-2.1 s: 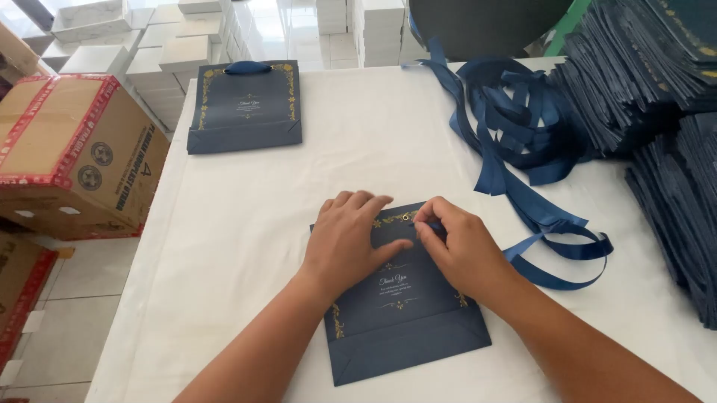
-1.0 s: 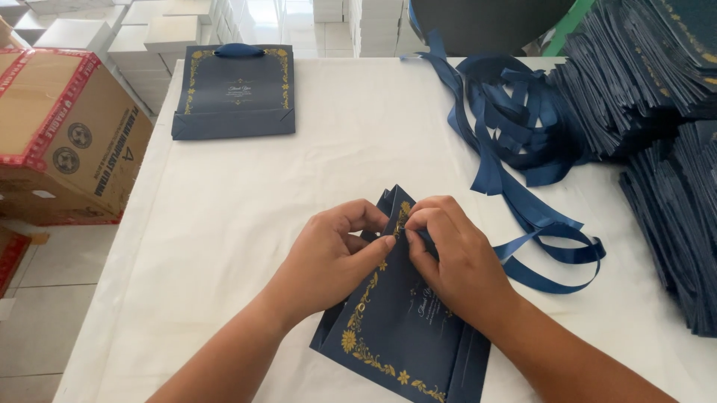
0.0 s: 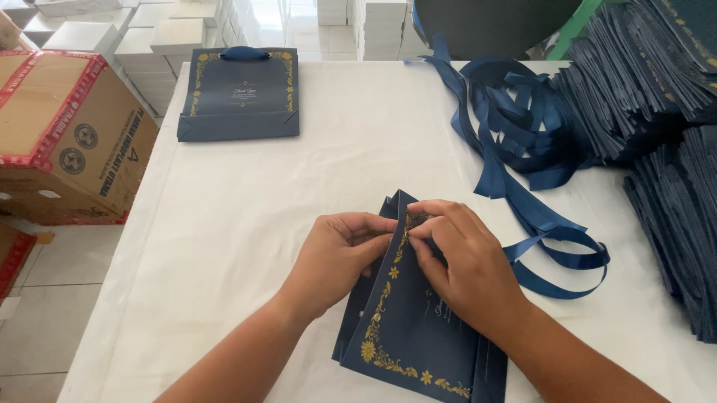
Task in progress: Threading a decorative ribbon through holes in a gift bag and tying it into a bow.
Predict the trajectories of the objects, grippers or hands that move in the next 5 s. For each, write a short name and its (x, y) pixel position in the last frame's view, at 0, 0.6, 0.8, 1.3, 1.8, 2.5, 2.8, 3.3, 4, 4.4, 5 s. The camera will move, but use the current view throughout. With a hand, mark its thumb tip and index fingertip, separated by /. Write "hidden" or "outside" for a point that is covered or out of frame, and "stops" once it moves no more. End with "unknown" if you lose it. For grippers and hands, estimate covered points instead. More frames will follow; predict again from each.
navy gift bag with gold floral border: (426, 311) (427, 313) (426, 310) (416, 321) (399, 328) (395, 318) (397, 292) (405, 302) stops
blue satin ribbon: (555, 255) (557, 255) (558, 255) (452, 269) (371, 228) (411, 247) (441, 231) (420, 216) (411, 241) (413, 233) (414, 223)
left hand: (397, 240)/(400, 232) (394, 236)/(401, 230) (390, 233)/(399, 229) (393, 233)/(396, 236) (317, 190)/(319, 190) (368, 267)/(367, 237) (377, 243)/(366, 220) (420, 336)/(422, 234) (405, 249)/(397, 214) (398, 239)/(397, 221) (398, 241)/(400, 231)
right hand: (414, 238)/(411, 234) (406, 239)/(405, 229) (422, 222)/(393, 206) (410, 229)/(416, 225) (407, 227)/(406, 241) (425, 249)/(438, 218) (487, 277)/(461, 249) (414, 259)/(430, 286) (412, 247)/(404, 206) (412, 246)/(408, 229) (411, 236)/(409, 231)

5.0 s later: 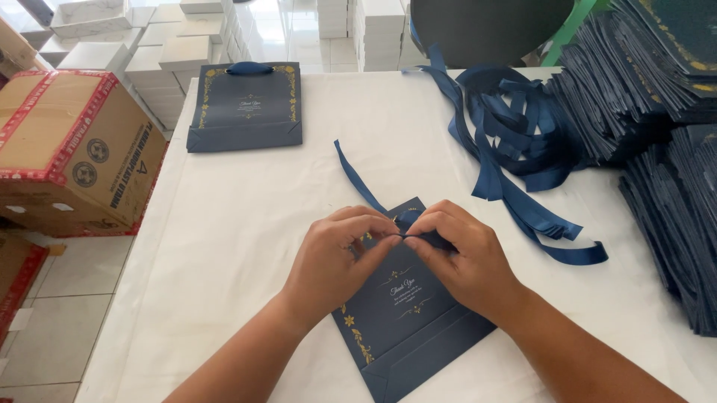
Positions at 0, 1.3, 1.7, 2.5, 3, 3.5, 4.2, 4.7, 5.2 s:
navy gift bag with gold floral border: (403, 300) (403, 300) (403, 300) (403, 300) (403, 300) (421, 293) (441, 268) stops
blue satin ribbon: (412, 224) (412, 224) (413, 224) (408, 220) (408, 222) (443, 219) (435, 197) (432, 198) (414, 200)
left hand: (396, 241)/(398, 232) (401, 236)/(402, 243) (398, 247)/(398, 247) (389, 243)/(393, 246) (384, 234)/(377, 230) (372, 265)/(363, 240) (383, 254)/(392, 241) (382, 254)/(392, 244) (371, 245)/(392, 246)
right hand: (409, 236)/(407, 231) (408, 243)/(403, 238) (409, 245)/(406, 239) (403, 241)/(401, 240) (403, 240)/(405, 244) (395, 249)/(396, 255) (403, 246)/(407, 252) (402, 249)/(405, 254) (419, 232)/(402, 223)

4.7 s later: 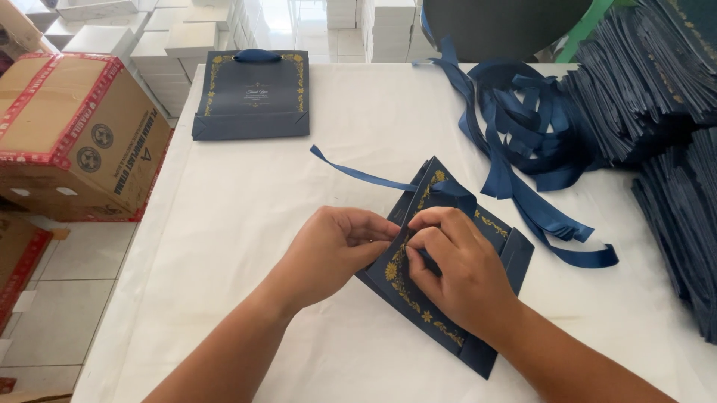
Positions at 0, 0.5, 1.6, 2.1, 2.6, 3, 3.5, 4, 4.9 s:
navy gift bag with gold floral border: (448, 269) (448, 269) (435, 335) (435, 335) (435, 335) (435, 335) (435, 335) (424, 338) (410, 338)
blue satin ribbon: (444, 195) (425, 196) (354, 282) (359, 278) (358, 256) (351, 231) (350, 228) (353, 237) (360, 242)
left hand: (390, 250)/(400, 240) (378, 240)/(399, 242) (313, 185)/(302, 167) (322, 230)/(307, 231) (350, 181)/(368, 195) (347, 168)/(384, 178) (329, 176)/(351, 191) (338, 170)/(346, 187) (347, 139)/(366, 171)
right hand: (410, 246)/(413, 251) (429, 229)/(412, 219) (399, 236)/(386, 239) (420, 223)/(430, 218) (376, 212)/(380, 207) (362, 207)/(367, 205) (352, 221)/(375, 211) (388, 332)/(408, 229) (351, 260)/(389, 180)

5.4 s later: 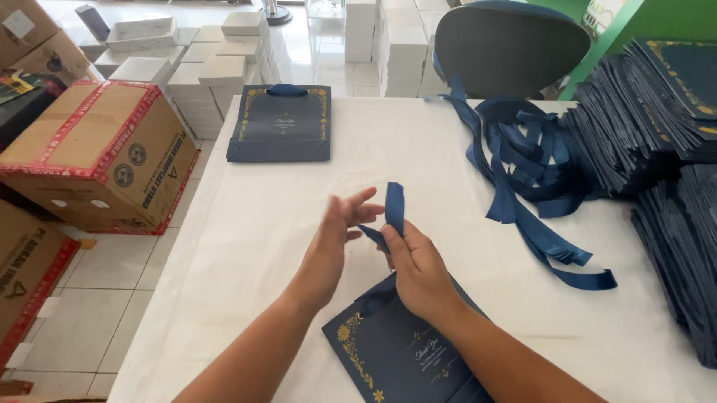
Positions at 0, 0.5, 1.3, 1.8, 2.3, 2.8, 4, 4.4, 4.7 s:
blue satin ribbon: (387, 235) (378, 234) (368, 226) (380, 229) (380, 241) (386, 252) (374, 268) (383, 260) (374, 225)
left hand: (327, 195)/(377, 192) (377, 214)/(379, 209) (368, 216)/(368, 222) (380, 221)/(376, 224) (376, 217)/(372, 224) (383, 232)/(386, 213) (386, 224)/(374, 223) (381, 221)/(378, 216) (355, 205)/(358, 214)
right hand: (387, 219)/(371, 252) (403, 215)/(375, 215) (376, 225)/(371, 236) (383, 221)/(387, 226) (381, 217)/(378, 215) (385, 217)/(376, 225) (369, 229)/(369, 232) (381, 224)/(377, 225) (382, 237)/(369, 245)

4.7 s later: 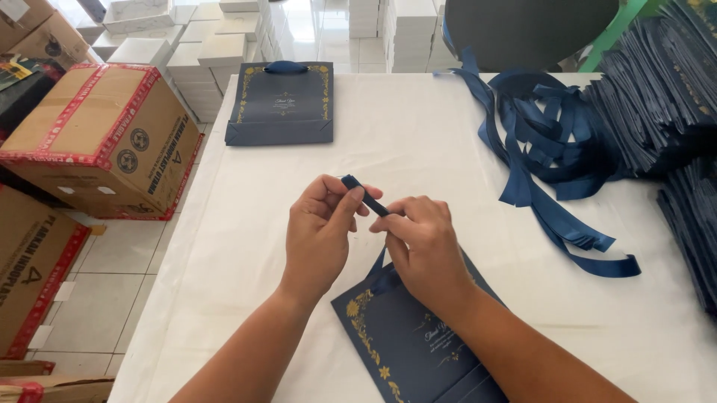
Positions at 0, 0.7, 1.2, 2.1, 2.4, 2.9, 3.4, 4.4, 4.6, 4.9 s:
blue satin ribbon: (379, 213) (385, 224) (379, 232) (369, 245) (371, 246) (375, 245) (380, 236) (383, 251) (378, 262) (380, 252)
left hand: (358, 190)/(362, 200) (373, 222)/(371, 223) (371, 236)/(368, 240) (365, 234)/(366, 196) (370, 237)/(376, 195) (378, 240)/(384, 177) (370, 218)/(375, 168) (385, 239)/(383, 240) (375, 253)/(377, 254) (372, 244)/(373, 248)
right hand: (388, 224)/(374, 232) (380, 221)/(377, 218) (375, 232)/(381, 243) (377, 233)/(377, 254) (389, 238)/(377, 257) (383, 240)/(385, 257) (383, 228)/(386, 221) (385, 235)/(386, 229) (375, 250)/(377, 243) (377, 242)/(387, 232)

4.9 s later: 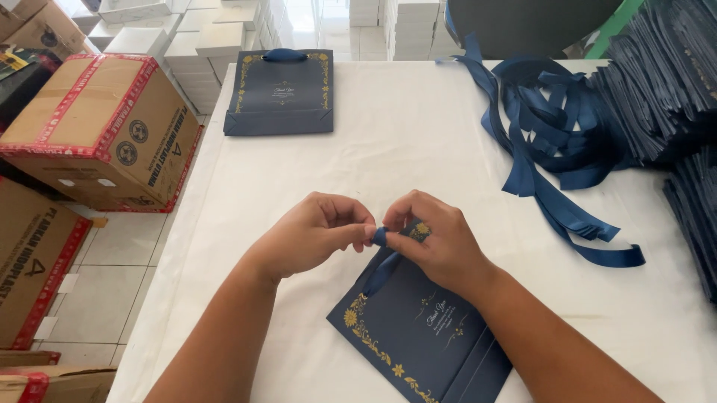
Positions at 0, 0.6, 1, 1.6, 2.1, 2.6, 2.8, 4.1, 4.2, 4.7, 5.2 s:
blue satin ribbon: (381, 244) (383, 231) (386, 226) (383, 224) (390, 217) (398, 210) (399, 212) (382, 218) (381, 219) (383, 223) (390, 215)
left hand: (372, 236)/(374, 239) (368, 200)/(375, 212) (375, 201)/(385, 210) (369, 200)/(380, 206) (382, 210)/(384, 175) (387, 204)/(395, 212) (391, 210)/(398, 220) (378, 194)/(385, 208) (376, 194)/(382, 207) (382, 198)/(383, 209) (387, 213)/(385, 179)
right hand: (378, 234)/(388, 223) (388, 218)/(389, 217) (400, 212)/(397, 221) (397, 212)/(397, 223) (401, 206)/(403, 216) (410, 203)/(408, 213) (400, 208)/(399, 207) (390, 211)/(390, 217) (390, 211)/(390, 217) (386, 210)/(385, 218) (402, 210)/(398, 217)

